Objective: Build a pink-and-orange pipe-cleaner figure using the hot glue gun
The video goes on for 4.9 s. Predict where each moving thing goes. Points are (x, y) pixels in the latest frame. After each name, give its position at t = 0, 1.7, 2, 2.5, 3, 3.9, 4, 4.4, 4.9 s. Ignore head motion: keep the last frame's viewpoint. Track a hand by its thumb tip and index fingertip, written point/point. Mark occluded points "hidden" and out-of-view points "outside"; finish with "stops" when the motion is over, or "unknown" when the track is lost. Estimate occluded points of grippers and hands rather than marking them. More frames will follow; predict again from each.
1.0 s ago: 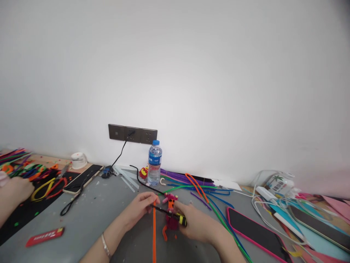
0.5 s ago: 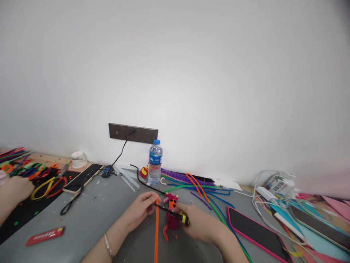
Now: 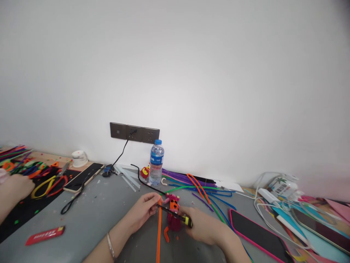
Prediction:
black and yellow pliers: (178, 216) (202, 207) stops
long orange pipe cleaner: (159, 232) hidden (177, 177) (173, 179) stops
tiny orange pipe-cleaner piece: hidden (155, 192) (156, 191) (157, 190) (159, 194) (157, 194) (156, 193) (162, 197) (163, 199)
left hand: (161, 195)/(161, 204) (156, 188)/(153, 189) (156, 189)/(154, 191) (156, 191)/(155, 192) (157, 189)/(158, 192) (157, 190)/(156, 197) (156, 190)/(156, 196) (161, 193)/(160, 199) (164, 200)/(163, 205)
right hand: (188, 228)/(175, 218) (146, 261)/(143, 248) (181, 180)/(180, 177) (158, 191)/(158, 193) (164, 192)/(162, 197) (160, 197)/(161, 204) (159, 198)/(159, 204) (167, 197)/(165, 200) (170, 197)/(167, 201)

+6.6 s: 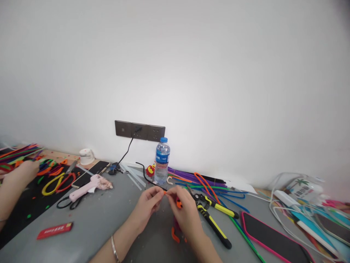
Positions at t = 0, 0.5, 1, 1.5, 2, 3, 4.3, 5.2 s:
tiny orange pipe-cleaner piece: (166, 193) (170, 207) (168, 202) (162, 192) (162, 194) (165, 198) (165, 198) (181, 191)
left hand: (165, 191)/(162, 198) (174, 210)/(170, 213) (172, 206)/(167, 209) (161, 189)/(157, 197) (163, 191)/(158, 201) (167, 198)/(162, 203) (166, 195)/(158, 204) (173, 234)/(175, 227)
right hand: (170, 194)/(169, 199) (174, 202)/(171, 206) (170, 199)/(170, 203) (167, 196)/(160, 195) (165, 197)/(163, 197) (167, 199)/(163, 198) (167, 199)/(167, 203) (181, 189)/(182, 191)

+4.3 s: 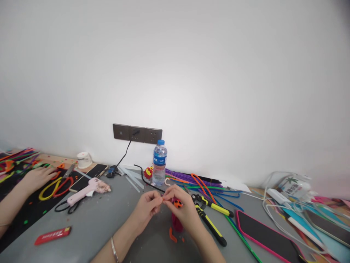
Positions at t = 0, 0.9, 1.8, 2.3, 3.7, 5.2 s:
tiny orange pipe-cleaner piece: (163, 199) (178, 192) (163, 216) stops
short curved orange pipe-cleaner piece: (172, 235) (172, 235) (154, 189) (162, 199) (169, 203) hidden
pink hot glue gun: (89, 188) (89, 188) (89, 188) (89, 188) (92, 187) (169, 181)
left hand: (164, 196)/(156, 205) (171, 234)/(172, 228) (155, 191)/(152, 192) (161, 201)/(161, 199) (167, 206)/(169, 206) unknown
right hand: (165, 200)/(165, 204) (178, 190)/(179, 191) (164, 214)/(164, 213) (167, 199)/(165, 199) (67, 211)/(74, 201) (179, 200)/(182, 203)

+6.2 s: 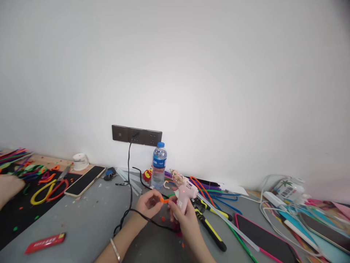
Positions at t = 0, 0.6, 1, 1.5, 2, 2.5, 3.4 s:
short curved orange pipe-cleaner piece: (166, 201) (167, 203) (167, 203) (167, 204) (166, 204) (160, 193) (154, 187)
pink hot glue gun: (185, 191) (185, 191) (183, 190) (182, 191) (182, 190) (188, 188) (172, 195)
left hand: (162, 202)/(162, 203) (162, 204)/(162, 202) (161, 204)/(163, 205) (159, 206)/(162, 206) (159, 206)/(162, 207) (154, 196)/(156, 197) (149, 190)/(151, 192)
right hand: (170, 200)/(172, 193) (170, 199)/(174, 197) (169, 201)/(172, 201) (169, 201)/(172, 200) (169, 203)/(171, 200) (176, 196)/(177, 191) (167, 201)/(168, 208)

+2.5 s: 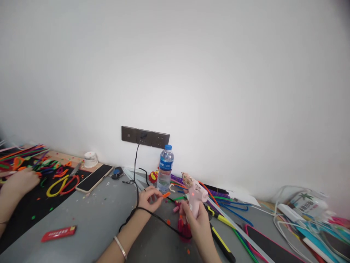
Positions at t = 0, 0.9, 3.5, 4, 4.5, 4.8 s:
tiny orange pipe-cleaner piece: (168, 221) (168, 221) (168, 221) (170, 217) (171, 213) (172, 211)
short curved orange pipe-cleaner piece: (166, 195) (160, 189) hidden (166, 195) stops
pink hot glue gun: (195, 193) (179, 198) (101, 199) (107, 205) stops
left hand: (159, 197)/(161, 199) (156, 191)/(157, 194) unknown
right hand: (183, 200)/(184, 195) (174, 204)/(174, 211) (108, 216)/(111, 195) (160, 225)/(156, 224) (174, 224)/(167, 223) (175, 212)/(173, 213)

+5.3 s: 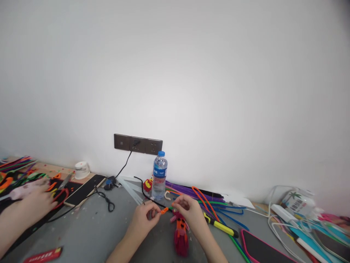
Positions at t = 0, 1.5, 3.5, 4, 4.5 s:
tiny orange pipe-cleaner piece: (173, 205) (165, 212) hidden hidden hidden
right hand: (172, 201)/(176, 206) (170, 210)/(166, 213) unknown

